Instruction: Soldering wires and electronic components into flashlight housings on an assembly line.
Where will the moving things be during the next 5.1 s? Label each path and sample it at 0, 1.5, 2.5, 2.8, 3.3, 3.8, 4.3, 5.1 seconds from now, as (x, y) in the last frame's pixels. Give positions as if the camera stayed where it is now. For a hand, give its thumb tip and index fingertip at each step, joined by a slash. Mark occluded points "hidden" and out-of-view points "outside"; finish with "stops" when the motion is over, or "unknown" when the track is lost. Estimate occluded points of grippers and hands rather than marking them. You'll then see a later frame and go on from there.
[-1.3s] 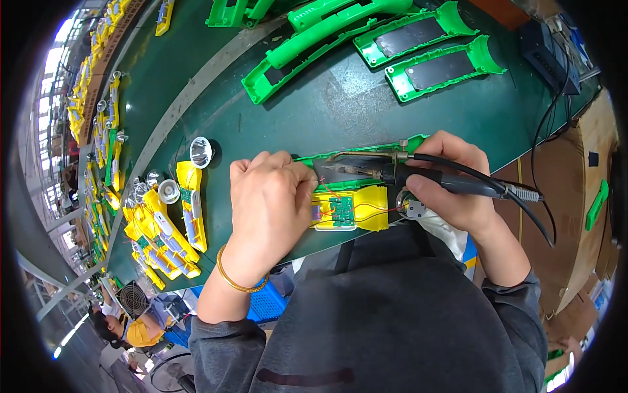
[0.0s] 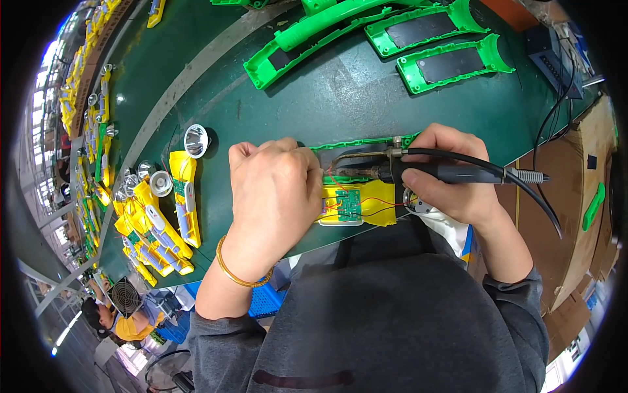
soldering iron with solder feed tube: (417, 171) (417, 179) (456, 156) (418, 145) (458, 141) (457, 165) (434, 160) (445, 158)
left hand: (308, 170)/(306, 177) (310, 171)/(306, 174) (249, 185)/(249, 173) (354, 196)/(355, 185) (341, 171)/(345, 166) (329, 172)/(332, 173) (327, 173)/(330, 173) (330, 176)/(328, 182)
right hand: (407, 178)/(416, 165) (406, 187)/(414, 171) (472, 163)/(463, 145) (431, 147)/(418, 134) (479, 144)/(467, 130) (457, 169)/(461, 155) (436, 169)/(441, 155) (447, 165)/(451, 146)

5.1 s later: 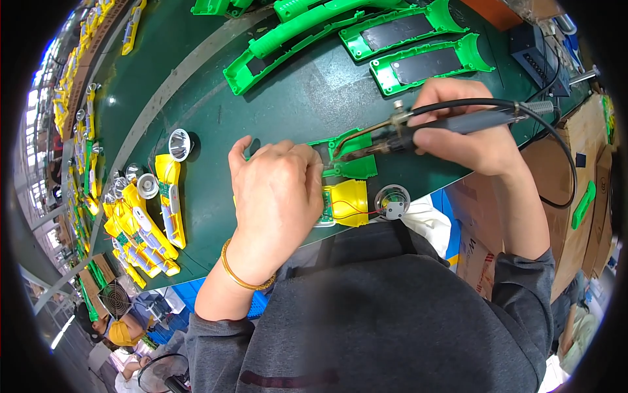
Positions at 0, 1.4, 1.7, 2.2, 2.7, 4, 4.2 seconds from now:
soldering iron with solder feed tube: (417, 136) (471, 136) (469, 121) (469, 121) (496, 110) (485, 110) (491, 111)
yellow flashlight housing with wiring: (330, 204) (317, 214) (316, 219) (147, 50) (138, 78) stops
green flashlight shell with black panel: (326, 156) (314, 187) (306, 198) (137, 54) (129, 78) stops
left hand: (309, 164)/(307, 170) (291, 219)/(278, 184) (289, 230)/(285, 185) (151, 72)/(128, 62) (297, 312)/(296, 308) (246, 292)/(247, 287) (251, 292)/(252, 287)
right hand: (419, 142)/(422, 125) (488, 133)/(478, 124) (486, 119)/(477, 115) (488, 118)/(479, 113) (516, 114)/(502, 103) (509, 112)/(491, 108) (512, 115)/(496, 110)

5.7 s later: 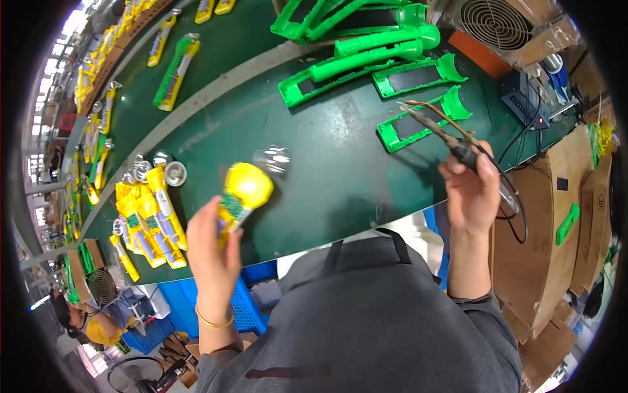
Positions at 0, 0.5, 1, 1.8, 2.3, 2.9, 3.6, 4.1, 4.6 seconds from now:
soldering iron with solder feed tube: (463, 155) (468, 146) (375, 162) (428, 217) (420, 218) (432, 200) (383, 157) (453, 163) (398, 163)
yellow flashlight housing with wiring: (235, 204) (340, 193) stops
left hand: (238, 228)/(224, 198) (259, 231)/(249, 203) (346, 218)/(352, 208) (344, 200)/(345, 200) (346, 196)/(344, 196) (345, 196)/(342, 196) (327, 242)/(326, 233) (339, 221)/(348, 200) (320, 257)/(321, 241)
right hand: (483, 160)/(472, 149) (485, 154)/(470, 137) (391, 160)/(381, 157) (435, 224)/(442, 212) (419, 227)/(430, 215) (439, 206)/(439, 197) (397, 160)/(388, 153) (469, 167)/(455, 156) (423, 161)/(407, 153)

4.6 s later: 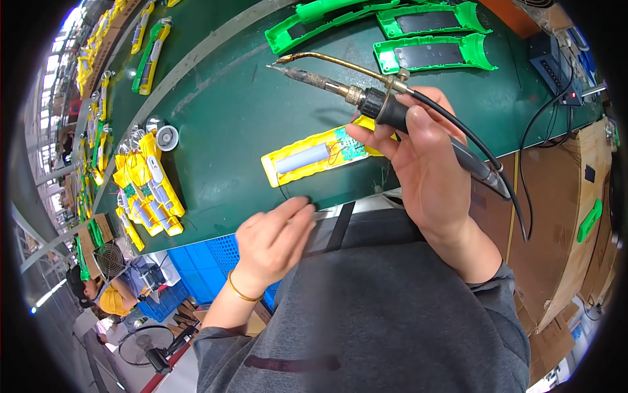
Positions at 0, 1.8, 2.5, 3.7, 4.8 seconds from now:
soldering iron with solder feed tube: (385, 109) (443, 149) (498, 136) (525, 117) (459, 110)
green flashlight shell with black panel: (432, 54) (432, 54) (432, 54) (331, 95) (376, 134)
left hand: (307, 222)/(304, 204) (336, 157)/(335, 153) (339, 157)/(337, 158) (383, 102)/(373, 91) (316, 154)/(316, 147)
right hand: (417, 106)/(397, 97) (440, 153)/(448, 142) (517, 134)/(503, 129) (542, 126)/(530, 107) (481, 106)/(466, 104)

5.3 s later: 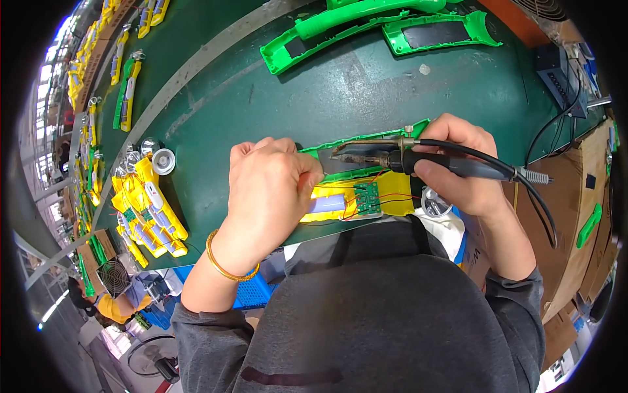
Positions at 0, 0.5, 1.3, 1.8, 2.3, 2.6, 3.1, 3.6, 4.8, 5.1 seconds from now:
soldering iron with solder feed tube: (417, 161) (414, 165) (421, 163) (424, 161) (422, 164) (426, 162) (443, 159) (471, 152) (480, 121) (508, 121)
green flashlight shell with black panel: (358, 155) (358, 155) (358, 155) (358, 155) (358, 155) (358, 155) (358, 155) (358, 155) (408, 145) (429, 147)
left hand: (306, 177)/(308, 181) (311, 170)/(312, 172) (315, 172)/(315, 169) (316, 170)/(313, 165) (321, 170)/(320, 169) (325, 169)/(323, 166) (330, 167)/(325, 166) (331, 167)/(326, 165) (403, 159)/(395, 153) (414, 158)/(413, 150)
right hand: (421, 168)/(426, 153) (411, 172)/(420, 157) (417, 170)/(427, 157) (420, 169)/(429, 155) (420, 171)/(430, 158) (425, 168)/(433, 158) (439, 165)/(445, 154) (479, 153)/(482, 144) (502, 121)/(481, 115) (525, 123)/(509, 117)

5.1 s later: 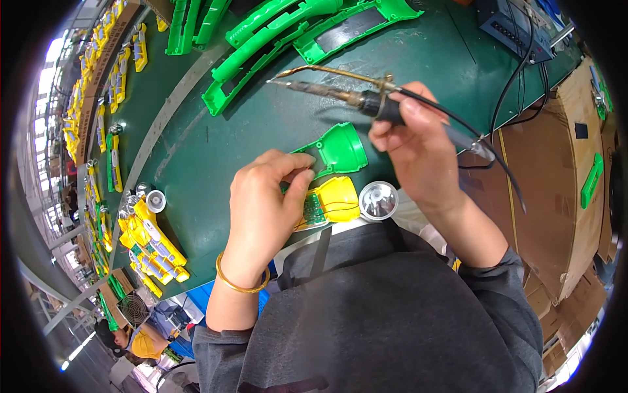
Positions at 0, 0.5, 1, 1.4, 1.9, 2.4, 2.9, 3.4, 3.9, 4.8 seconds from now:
soldering iron with solder feed tube: (386, 108) (435, 116) (402, 126) (395, 123) (411, 122) (406, 122) (447, 72) (421, 86) (431, 80) (448, 71)
yellow flashlight housing with wiring: (310, 209) (310, 209) (310, 209) (310, 209) (310, 209) (310, 209) (310, 209) (310, 209) (310, 209) (352, 213)
green flashlight shell with black panel: (312, 161) (348, 149) (348, 149) (348, 149) (348, 149) (348, 149) (348, 149) (348, 149) (348, 149) (327, 180)
left hand: (308, 173)/(307, 165) (313, 178)/(314, 169) (313, 174)/(315, 169) (319, 177)/(317, 178) (324, 174)/(320, 175) (330, 167)/(323, 174) (331, 164)/(326, 173) (334, 166)/(334, 166) (338, 162)/(338, 161) (317, 254)/(307, 197)
right hand: (407, 101)/(390, 102) (448, 112)/(440, 105) (406, 130)/(409, 116) (399, 132)/(404, 119) (409, 140)/(416, 120) (403, 134)/(410, 115) (464, 57)/(453, 66) (448, 81)/(428, 89) (457, 79)/(439, 82) (468, 69)/(457, 64)

